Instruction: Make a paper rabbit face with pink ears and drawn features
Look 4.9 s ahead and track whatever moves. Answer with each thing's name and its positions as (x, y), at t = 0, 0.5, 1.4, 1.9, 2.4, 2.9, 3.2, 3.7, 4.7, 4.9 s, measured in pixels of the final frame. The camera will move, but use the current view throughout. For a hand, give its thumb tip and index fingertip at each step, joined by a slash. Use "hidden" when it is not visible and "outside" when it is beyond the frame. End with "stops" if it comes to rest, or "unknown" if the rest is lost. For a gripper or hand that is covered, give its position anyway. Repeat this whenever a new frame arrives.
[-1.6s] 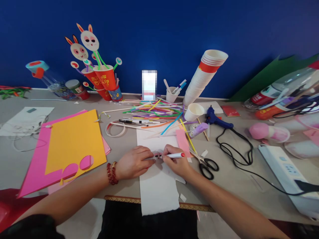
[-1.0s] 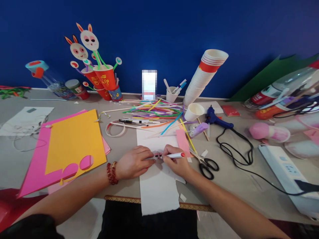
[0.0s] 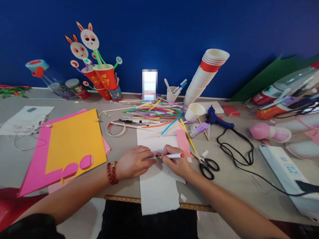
white marker with red end: (173, 156) (174, 156) (175, 155) (175, 155) (175, 155) (175, 155) (175, 155) (180, 153) (179, 151) (179, 150)
right hand: (164, 156)/(166, 160) (164, 156)/(166, 160) (166, 155)/(168, 159) (166, 155)/(168, 159) (166, 155)/(168, 159) (166, 156)/(168, 159) (166, 155)/(168, 159) (168, 152)/(170, 156) (168, 147)/(168, 146) (169, 147)/(169, 147)

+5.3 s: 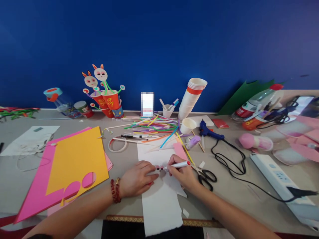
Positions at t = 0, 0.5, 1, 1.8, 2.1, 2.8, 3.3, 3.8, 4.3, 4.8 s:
white marker with red end: (178, 165) (179, 171) (178, 172) (179, 171) (178, 171) (173, 167) stops
right hand: (169, 167)/(171, 170) (169, 170)/(172, 175) (168, 170)/(170, 175) (169, 169)/(172, 175) (169, 170)/(172, 175) (165, 168)/(166, 172) stops

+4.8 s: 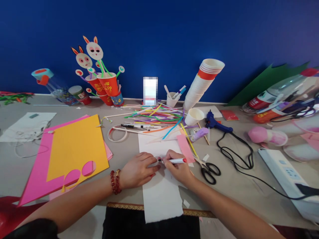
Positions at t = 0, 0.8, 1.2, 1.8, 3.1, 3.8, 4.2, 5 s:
white marker with red end: (175, 161) (174, 161) (182, 157) (188, 158) (180, 159) (189, 161) (177, 178) (165, 180)
left hand: (154, 174)/(161, 167) (154, 174)/(161, 168) (154, 175)/(161, 168) (154, 172)/(160, 167) (153, 174)/(160, 168) (155, 172)/(159, 167) (154, 170)/(152, 173) (160, 188)/(154, 172)
right hand: (166, 160)/(168, 164) (166, 160)/(168, 165) (170, 155)/(172, 161) (174, 155)/(175, 160) (169, 159)/(173, 164) (174, 158)/(174, 161) (163, 177)/(163, 177) (164, 180)/(163, 180)

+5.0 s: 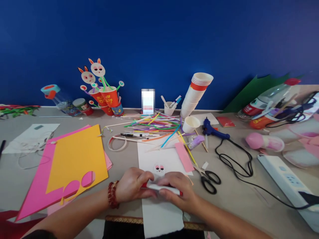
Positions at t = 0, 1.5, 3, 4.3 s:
white marker with red end: (163, 189) (147, 131) (147, 131) hidden
paper rabbit face cutout: (159, 169) (159, 169) (131, 154) (132, 155)
white paper sheet: (159, 181) (164, 191) (160, 184) (158, 179)
black gel pen: (132, 135) (132, 135) (132, 135) (163, 196)
left hand: (158, 197)/(153, 181) (162, 186)/(162, 167) (130, 158)/(132, 150) (151, 185)/(157, 183)
right hand: (162, 189)/(161, 190) (168, 167)/(164, 164) (168, 169)/(164, 163) (188, 174)/(178, 173)

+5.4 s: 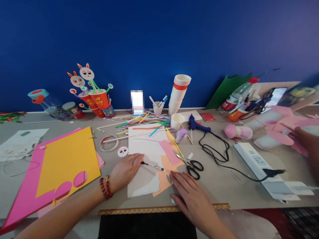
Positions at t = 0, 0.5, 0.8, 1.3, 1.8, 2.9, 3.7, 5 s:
white paper sheet: (145, 160) (145, 159) (144, 158) (145, 154) (143, 152) (142, 153) (141, 143) (140, 135)
peach paper sheet with cutouts: (166, 174) (165, 176) (163, 175) (163, 172) (160, 171) (164, 175) (155, 172) (153, 158)
black gel pen: (153, 166) (153, 165) (151, 162) (152, 160) (149, 157) (153, 162) (151, 154) (151, 148)
left hand: (140, 164)/(145, 157) (141, 163)/(146, 157) (140, 162)/(144, 155) (140, 159)/(144, 153) (138, 158)/(142, 151) (139, 162)/(144, 157) (140, 156)/(144, 152) (141, 150)/(144, 146)
right hand: (175, 194)/(168, 176) (171, 189)/(165, 180) (169, 187)/(165, 176) (164, 185)/(162, 174) (163, 188)/(157, 180) (176, 203)/(172, 204) (166, 180)/(158, 166) (160, 163)/(155, 152)

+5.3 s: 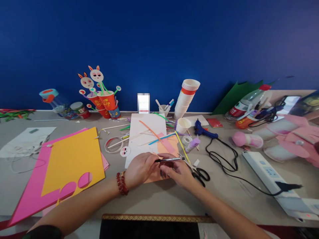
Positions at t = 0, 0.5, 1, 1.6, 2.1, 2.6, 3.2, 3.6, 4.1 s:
black gel pen: (169, 160) (180, 160) (225, 150) (174, 164) (173, 169) stops
left hand: (156, 163)/(159, 161) (164, 167)/(158, 168) (142, 181)/(134, 197) (152, 188)/(158, 174) (149, 188)/(157, 177) (148, 189)/(155, 180) stops
right hand: (162, 166)/(159, 158) (171, 152)/(169, 163) (227, 136)/(218, 151) (165, 159)/(161, 158) (165, 169)/(165, 168) (165, 169)/(167, 173) stops

